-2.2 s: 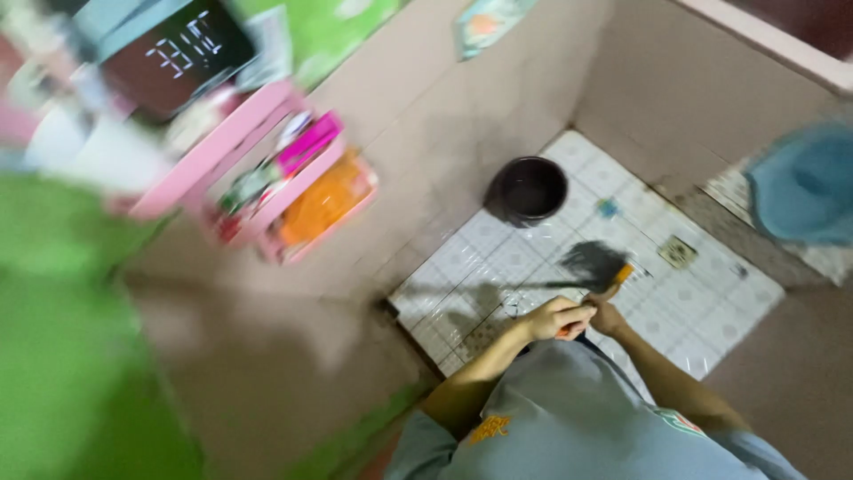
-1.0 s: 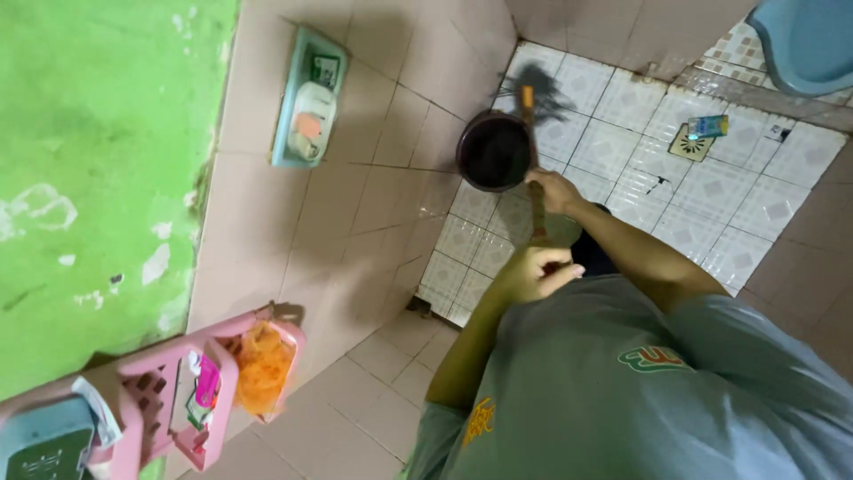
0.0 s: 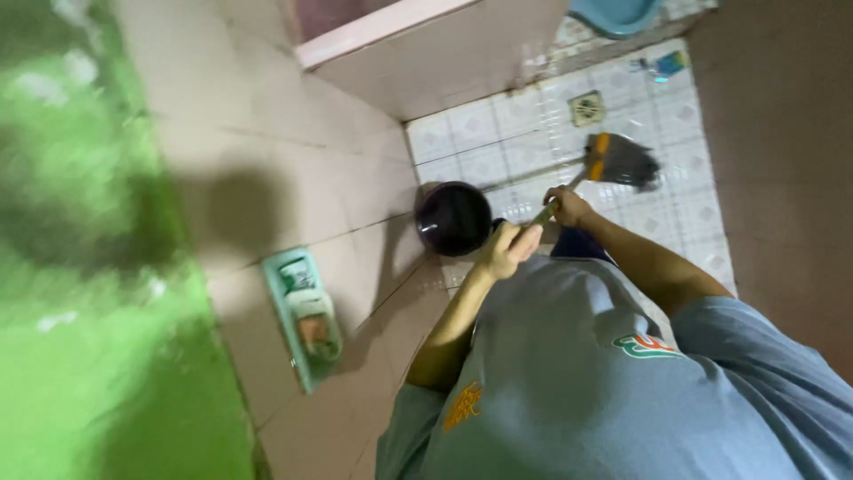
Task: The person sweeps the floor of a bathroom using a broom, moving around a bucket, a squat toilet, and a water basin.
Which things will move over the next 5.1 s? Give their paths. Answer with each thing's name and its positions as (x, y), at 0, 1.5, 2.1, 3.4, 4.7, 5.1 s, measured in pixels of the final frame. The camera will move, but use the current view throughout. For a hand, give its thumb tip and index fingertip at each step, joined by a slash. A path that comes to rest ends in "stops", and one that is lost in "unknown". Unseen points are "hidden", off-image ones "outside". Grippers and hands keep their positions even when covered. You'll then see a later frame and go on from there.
broom with grey bristles and orange head: (577, 180) (699, 317) (637, 283) (566, 154) (799, 38) (819, 234)
left hand: (538, 229)/(529, 253) (679, 355)/(651, 369) (642, 340)/(650, 339) (526, 242)/(525, 242) (824, 74)/(789, 79) outside/(844, 131)
right hand: (545, 213)/(541, 200) (631, 297)/(630, 292) (577, 275)/(581, 265) (531, 192)/(541, 186) (676, 89)/(682, 88) (723, 208)/(736, 212)

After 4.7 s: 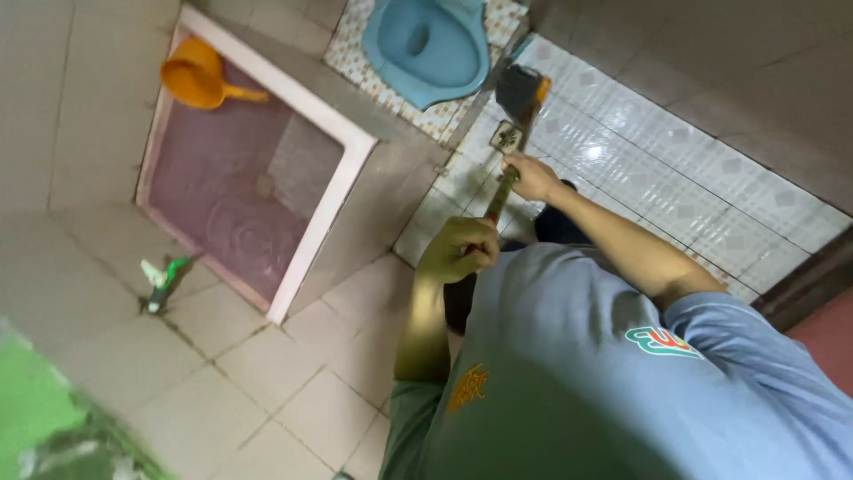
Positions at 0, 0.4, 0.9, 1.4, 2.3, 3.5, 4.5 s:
broom with grey bristles and orange head: (521, 144) (695, 220) (644, 146) (512, 70) (602, 167) (659, 431) (656, 370)
small blue sachet wrapper: (536, 78) (536, 78) (536, 78) (496, 7) (524, 67) stops
left hand: (495, 258)/(488, 258) (623, 156)/(603, 188) (571, 119)/(545, 153) (472, 129)/(451, 155) (576, 202)/(543, 210) (638, 417)/(623, 395) (641, 394)/(615, 381)
right hand: (504, 179)/(508, 173) (629, 214)/(646, 204) (582, 160)/(587, 150) (493, 124)/(498, 115) (557, 179)/(566, 158) (614, 361)/(625, 359) (616, 314)/(612, 316)

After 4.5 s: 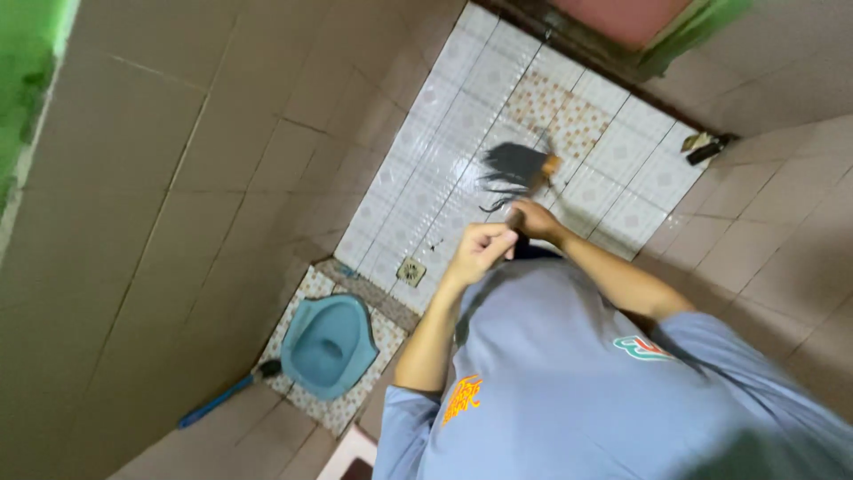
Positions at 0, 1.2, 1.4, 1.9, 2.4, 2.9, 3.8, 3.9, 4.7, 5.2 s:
broom with grey bristles and orange head: (532, 193) (365, 98) (411, 84) (405, 77) (406, 191) (501, 193) (562, 319) (550, 279) (563, 329) (503, 288)
left hand: (512, 235)/(507, 256) (314, 110)/(360, 156) (332, 60)/(375, 108) (352, 103)/(407, 114) (415, 150)/(460, 133) (470, 224)/(514, 201) (645, 331)/(667, 293) (601, 306)/(635, 275) (618, 297)/(649, 284) (584, 267)/(600, 262)
right hand: (505, 216)/(510, 217) (379, 137)/(382, 133) (416, 103)/(424, 97) (412, 133)/(391, 138) (429, 194)/(427, 195) (510, 202)/(489, 210) (568, 285)/(557, 282) (555, 260)/(540, 261) (582, 302)/(575, 300) (529, 267)/(523, 267)

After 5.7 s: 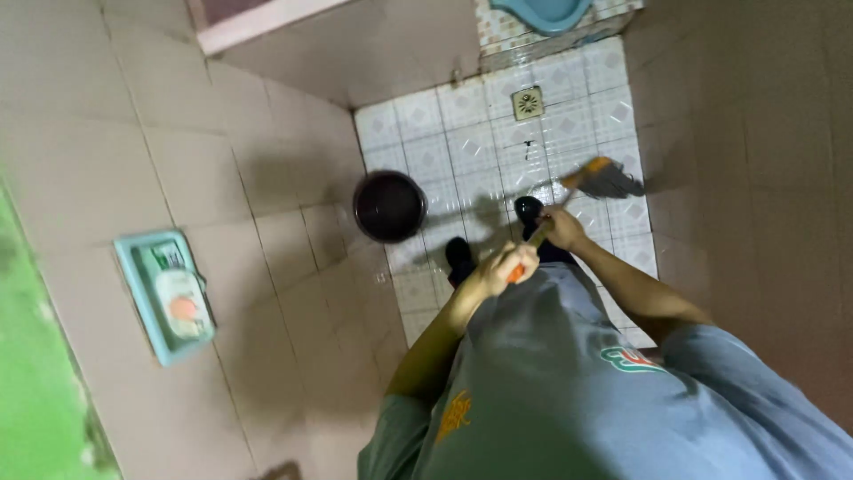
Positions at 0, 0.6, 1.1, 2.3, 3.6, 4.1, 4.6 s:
broom with grey bristles and orange head: (565, 200) (431, 173) (578, 154) (456, 120) (543, 256) (616, 456) (586, 290)
left hand: (521, 250)/(512, 272) (487, 265)/(489, 283) (507, 190)/(510, 219) (436, 167)/(440, 189) (599, 344)/(632, 332) outside/(728, 475) (628, 365)/(669, 355)
right hand: (535, 221)/(538, 212) (449, 212)/(444, 209) (556, 184)/(555, 178) (471, 158)/(468, 148) (563, 259)/(556, 263) (633, 407)/(625, 399) (591, 269)/(583, 268)

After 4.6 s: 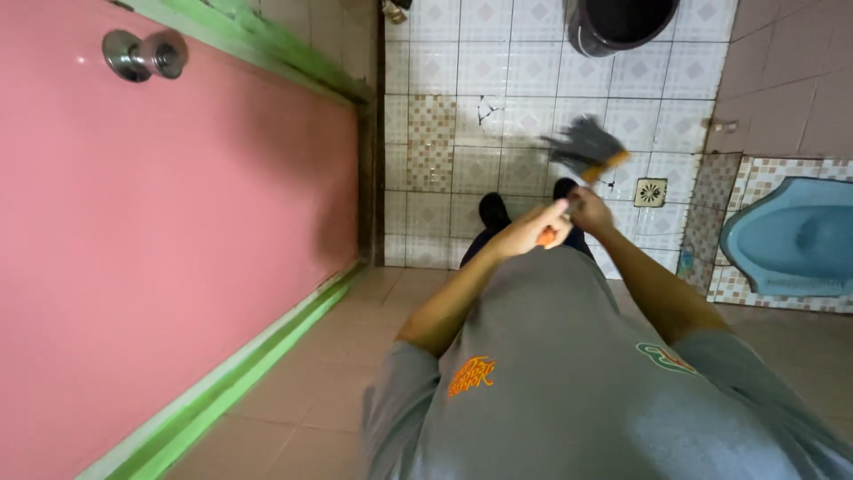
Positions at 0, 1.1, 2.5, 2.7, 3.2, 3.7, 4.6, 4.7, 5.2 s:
broom with grey bristles and orange head: (588, 184) (425, 178) (407, 1) (491, 2) (569, 19) outside (456, 103) (431, 88) (325, 113)
left hand: (561, 203)/(543, 244) (453, 268)/(443, 294) (383, 40)/(398, 98) (431, 34)/(437, 86) outside/(492, 35) (388, 28)/(361, 40) (391, 120)/(399, 128) (364, 122)/(373, 131) (321, 146)/(325, 142)
right hand: (566, 198)/(566, 191) (447, 206)/(442, 202) (418, 92)/(418, 83) (465, 78)/(473, 72) (533, 68)/(535, 65) (384, 54)/(389, 45) (432, 113)/(430, 103) (420, 116)/(418, 106) (347, 124)/(337, 118)

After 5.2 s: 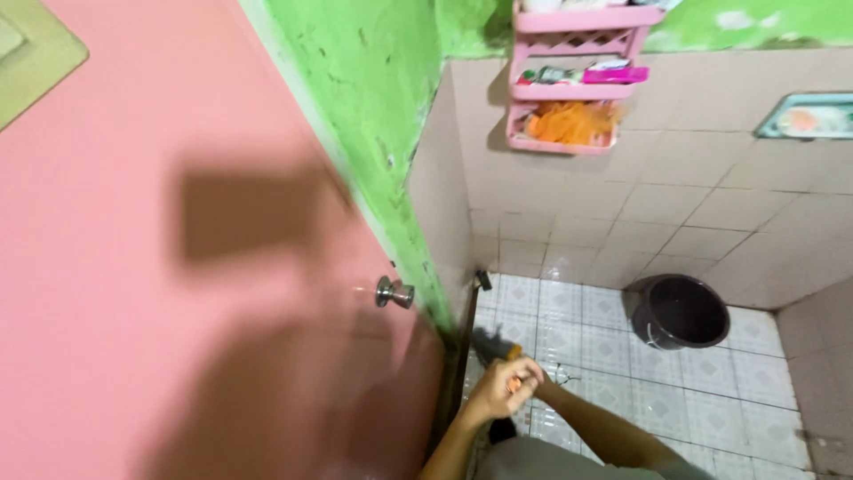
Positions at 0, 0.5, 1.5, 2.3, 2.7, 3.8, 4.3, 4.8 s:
broom with grey bristles and orange head: (512, 360) outside (610, 447) (626, 380) (542, 290) (578, 287) (619, 306) (822, 449)
left hand: (532, 385)/(536, 381) outside outside (631, 382)/(622, 398) (606, 352)/(601, 357) (602, 322)/(593, 322) (626, 334)/(620, 334) (781, 408)/(762, 411)
right hand: (508, 371)/(499, 365) outside/(656, 474) (588, 454)/(578, 446) (578, 375)/(577, 370) (542, 308)/(534, 315) (543, 323)/(543, 308) (578, 342)/(583, 323) (736, 432)/(743, 434)

